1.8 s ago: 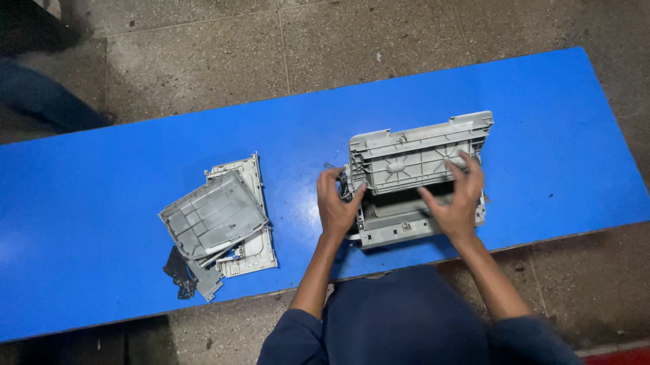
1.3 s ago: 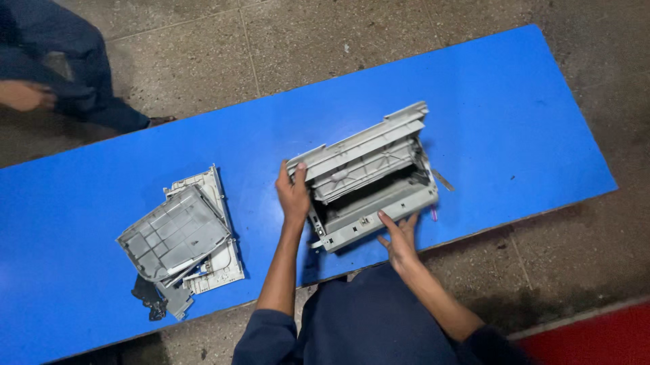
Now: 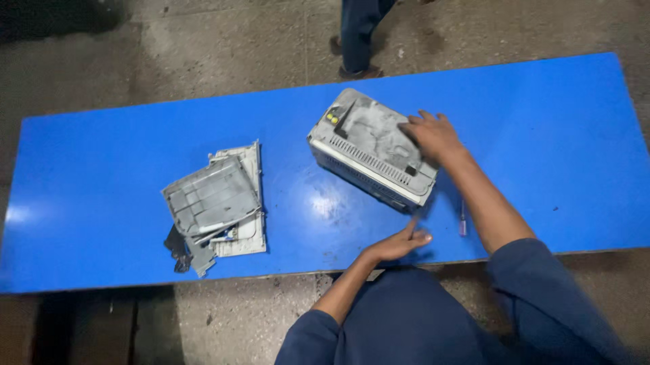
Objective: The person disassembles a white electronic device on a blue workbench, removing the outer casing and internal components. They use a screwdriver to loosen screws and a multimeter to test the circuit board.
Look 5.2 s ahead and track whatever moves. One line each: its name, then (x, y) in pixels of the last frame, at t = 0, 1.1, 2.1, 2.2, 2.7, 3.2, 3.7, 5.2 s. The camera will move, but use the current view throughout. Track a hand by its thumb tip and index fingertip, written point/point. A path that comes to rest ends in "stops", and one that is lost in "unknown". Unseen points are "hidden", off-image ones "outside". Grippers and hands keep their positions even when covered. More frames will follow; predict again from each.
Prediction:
white printer body: (374, 152) (403, 226) (395, 204) (404, 202) (406, 204) (406, 201) (405, 203) (385, 217)
purple-handled screwdriver: (462, 218) hidden (448, 193) (383, 201) (347, 190) hidden hidden hidden
grey rear panel with label: hidden (401, 233) (395, 209) (403, 207) (426, 201) (422, 200) (402, 219) (394, 225)
vented top cover with hinged lid: (376, 140) (396, 193) (395, 172) (396, 170) (410, 166) (399, 169) (410, 167) (365, 179)
left hand: (426, 236)/(407, 215) (372, 215)/(372, 191) (327, 191)/(331, 177) (334, 203)/(343, 192) (335, 214)/(348, 200) (342, 213)/(348, 204) (335, 214)/(340, 212) (350, 221)/(352, 213)
right hand: (411, 152)/(399, 127) (418, 203)/(406, 169) (442, 196)/(445, 184) (386, 205)/(388, 194) (342, 194)/(352, 189) (344, 208)/(348, 202) (343, 208)/(349, 203) (355, 214)/(358, 214)

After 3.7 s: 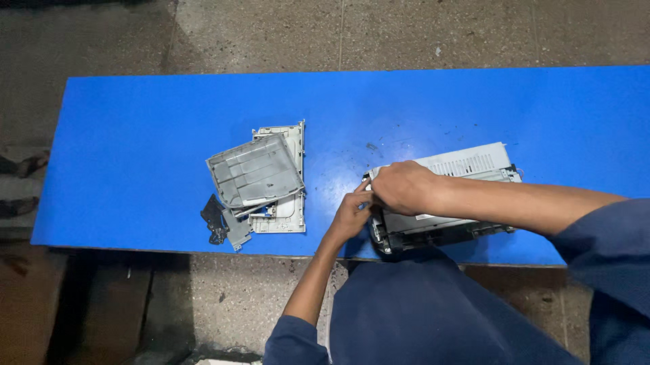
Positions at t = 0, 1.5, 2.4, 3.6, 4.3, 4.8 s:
white printer body: (443, 201) (420, 213) (431, 198) (442, 198) (440, 195) (436, 197)
grey rear panel with label: (439, 217) (430, 221) (432, 213) (433, 214) (431, 206) (438, 202)
vented top cover with hinged lid: (452, 165) (404, 173) (433, 160) (453, 158) (453, 155) (436, 166)
left hand: (369, 206)/(375, 204) (382, 215)/(386, 207) (375, 203)/(373, 187) (371, 201)/(371, 193) (379, 204)/(379, 195) (382, 200)/(375, 197)
right hand: (386, 199)/(392, 195) (394, 207)/(394, 208) (389, 200)/(388, 194) (383, 195)/(382, 190) (396, 191)/(391, 187) (479, 201)/(470, 192)

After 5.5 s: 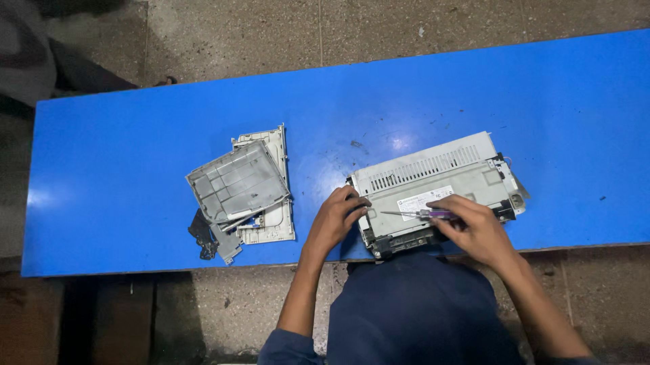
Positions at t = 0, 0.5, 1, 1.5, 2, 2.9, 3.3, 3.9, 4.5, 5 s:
purple-handled screwdriver: (422, 214) (414, 245) (406, 246) (405, 246) (417, 249) (420, 250) (420, 247) stops
left hand: (365, 212)/(366, 202) (366, 212)/(367, 203) (365, 209)/(369, 202) (367, 208)/(366, 201) (360, 207)/(367, 200) (372, 200)/(365, 199) (365, 204)/(365, 199) (369, 207)/(363, 207) (362, 213)/(371, 208) (362, 210)/(365, 208)
right hand: (435, 224)/(430, 209) (425, 260)/(419, 243) (426, 269)/(411, 243) (436, 274)/(407, 242) (445, 270)/(425, 243) (440, 265)/(429, 247) (440, 263)/(430, 246) (435, 264)/(423, 245) stops

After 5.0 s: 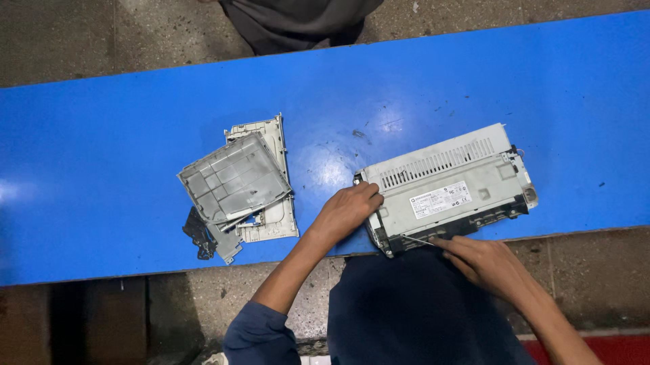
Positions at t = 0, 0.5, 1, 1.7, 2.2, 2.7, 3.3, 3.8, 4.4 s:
purple-handled screwdriver: (425, 242) (424, 240) (425, 242) (417, 224) (433, 222) (430, 222) (429, 222) (427, 222) (435, 217)
left hand: (370, 207)/(373, 204) (371, 211)/(381, 205) (373, 208)/(378, 200) (379, 215)/(378, 208) (377, 208)/(373, 204) (380, 208)/(374, 208) (378, 216)/(379, 207) (381, 207)/(373, 206) (351, 194)/(349, 197)
right hand: (447, 260)/(433, 239) (447, 257)/(430, 235) (446, 258)/(430, 237) (429, 236)/(425, 222) (443, 233)/(440, 219) (440, 234)/(436, 219) (439, 233)/(437, 219) (437, 232)/(433, 218) (443, 229)/(439, 215)

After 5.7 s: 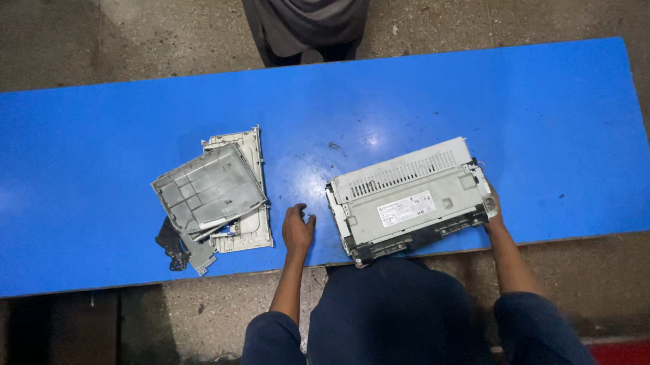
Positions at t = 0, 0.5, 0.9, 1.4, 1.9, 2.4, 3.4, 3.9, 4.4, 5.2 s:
white printer body: (409, 203) (407, 200) (405, 202) (411, 211) (409, 204) (410, 202) (412, 204) (410, 198) (419, 183) (410, 191)
grey rear panel with label: (412, 207) (410, 204) (411, 204) (410, 170) (358, 107) (292, 159) (299, 161) stops
vented top cover with hinged lid: (401, 170) (412, 163) (408, 164) (409, 157) (401, 165) (405, 164) (400, 167) (400, 167) (416, 163) (410, 181)
left hand: (313, 214)/(304, 205) (391, 244)/(384, 171) (381, 248)/(384, 177) (383, 195)/(387, 181) (311, 133)/(312, 126) (271, 169)/(268, 163) (376, 208)/(326, 175) (375, 204)/(333, 172) (374, 215)/(353, 188) (361, 227)/(349, 200)
right hand: (472, 185)/(473, 168) (452, 227)/(477, 174) (451, 217)/(493, 185) (457, 219)/(485, 183) (456, 221)/(480, 183) (448, 214)/(472, 181) (447, 229)/(466, 223) (442, 224)/(442, 214) (423, 219)/(422, 206) (430, 269)/(421, 254)

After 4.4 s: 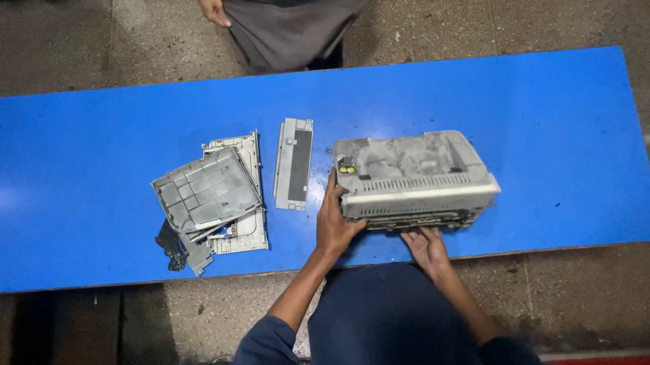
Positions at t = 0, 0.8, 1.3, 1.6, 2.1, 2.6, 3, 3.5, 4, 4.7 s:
white printer body: (414, 188) (404, 195) (400, 194) (404, 195) (405, 197) (404, 198) (403, 199) (400, 197) (399, 184) (402, 189)
vented top cover with hinged lid: (411, 167) (404, 185) (402, 183) (408, 180) (407, 195) (419, 166) (411, 160) (412, 156) (423, 187) (417, 188)
left hand: (368, 218)/(347, 190) (355, 230)/(343, 203) (396, 221)/(418, 207) (392, 226)/(420, 203) (398, 231)/(414, 217) (414, 214)/(416, 204) (398, 213)/(394, 206) (352, 142)/(347, 126) (349, 176)/(351, 152) (344, 193)/(353, 184)
right hand: (419, 223)/(418, 211) (423, 273)/(415, 259) (415, 175)/(420, 149) (421, 171)/(429, 148) (438, 213)/(443, 197) (438, 242)/(435, 157) (454, 189)/(429, 159) (453, 184)/(428, 158) (415, 236)/(416, 189) (424, 175)/(433, 159)

